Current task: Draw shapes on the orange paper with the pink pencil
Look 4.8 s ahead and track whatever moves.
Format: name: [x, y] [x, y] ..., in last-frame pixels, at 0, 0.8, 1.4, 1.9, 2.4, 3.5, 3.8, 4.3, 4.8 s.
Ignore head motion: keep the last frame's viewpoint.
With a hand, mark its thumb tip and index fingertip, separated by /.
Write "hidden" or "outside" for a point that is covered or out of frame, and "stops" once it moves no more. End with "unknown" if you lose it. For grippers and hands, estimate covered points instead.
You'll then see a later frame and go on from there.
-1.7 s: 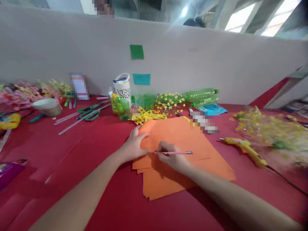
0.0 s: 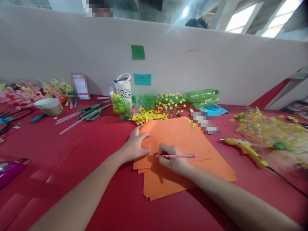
pink pencil: [176, 156] [181, 152] [177, 152] [177, 152] [177, 152] [178, 150] [177, 153] stops
left hand: [150, 151]/[150, 137] [150, 150]/[146, 130] [151, 156]/[150, 137] stops
right hand: [161, 158]/[163, 159] [163, 153]/[164, 150] [161, 159]/[163, 159] [162, 158]/[163, 158] [162, 155]/[164, 156] [164, 159]/[166, 158] [162, 159]/[164, 159] [161, 160]/[162, 160] [162, 157]/[165, 158]

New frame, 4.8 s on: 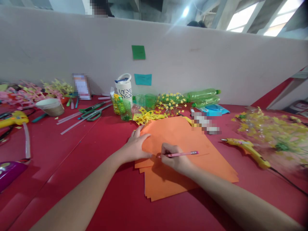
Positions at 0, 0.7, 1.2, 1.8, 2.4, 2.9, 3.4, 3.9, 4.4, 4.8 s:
pink pencil: [179, 154] [180, 155] [179, 158] [178, 159] [185, 144] [183, 145] [190, 136] [184, 140] stops
orange paper sheet: [171, 139] [171, 138] [171, 139] [171, 138] [172, 141] [175, 153] [178, 165] [176, 172] stops
left hand: [154, 157]/[151, 136] [153, 157]/[151, 136] [153, 157]/[151, 136] [152, 156]/[150, 137] [144, 141]/[149, 135] [150, 141]/[146, 121] unknown
right hand: [163, 158]/[166, 158] [164, 158]/[167, 158] [164, 162]/[166, 162] [163, 163]/[165, 163] [167, 144]/[169, 144] [170, 138]/[166, 139] [174, 137]/[173, 136] [169, 142]/[169, 141] [169, 143]/[171, 143] [171, 143]/[171, 143]

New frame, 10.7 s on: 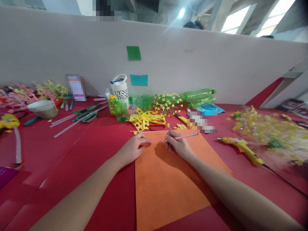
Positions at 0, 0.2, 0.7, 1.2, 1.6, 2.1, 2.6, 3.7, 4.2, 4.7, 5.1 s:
pink pencil: [181, 137] [183, 139] [176, 141] [176, 142] [176, 142] [176, 142] [177, 141] [175, 143] [175, 144] [176, 144] [177, 143]
orange paper sheet: [172, 173] [172, 173] [167, 167] stops
right hand: [166, 138]/[168, 141] [167, 140]/[168, 140] [161, 146]/[163, 146] [160, 146]/[163, 146] [161, 144]/[163, 145] [161, 143]/[164, 144] [162, 144]/[165, 145] [160, 145]/[162, 146] [160, 145]/[162, 146] [163, 145]/[165, 146] [164, 145]/[165, 146]

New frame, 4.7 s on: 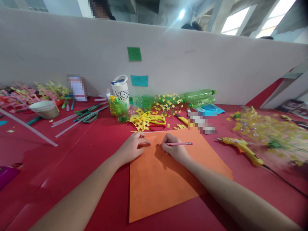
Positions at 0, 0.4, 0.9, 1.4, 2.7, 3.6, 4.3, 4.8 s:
left hand: [142, 147]/[150, 145] [142, 147]/[150, 145] [142, 147]/[151, 145] [142, 147]/[151, 145] [147, 149]/[148, 144] stops

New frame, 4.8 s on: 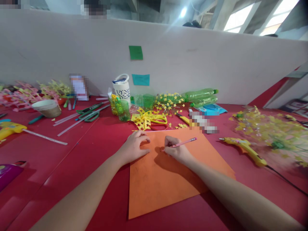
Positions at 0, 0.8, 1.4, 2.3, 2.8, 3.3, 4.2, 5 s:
pink pencil: [180, 144] [178, 147] [177, 149] [180, 147] [180, 150] [178, 152] [180, 149] [179, 150]
left hand: [150, 150]/[150, 143] [150, 150]/[150, 143] [150, 150]/[150, 143] [150, 150]/[149, 143] [150, 150]/[150, 144] [150, 150]/[150, 143] [145, 141]/[147, 142] [152, 151]/[146, 142]
right hand: [166, 150]/[169, 149] [163, 150]/[165, 151] [163, 150]/[164, 151] [166, 148]/[168, 149] [165, 151]/[167, 152] [164, 153]/[165, 154] [164, 153]/[164, 151] [164, 156]/[165, 156]

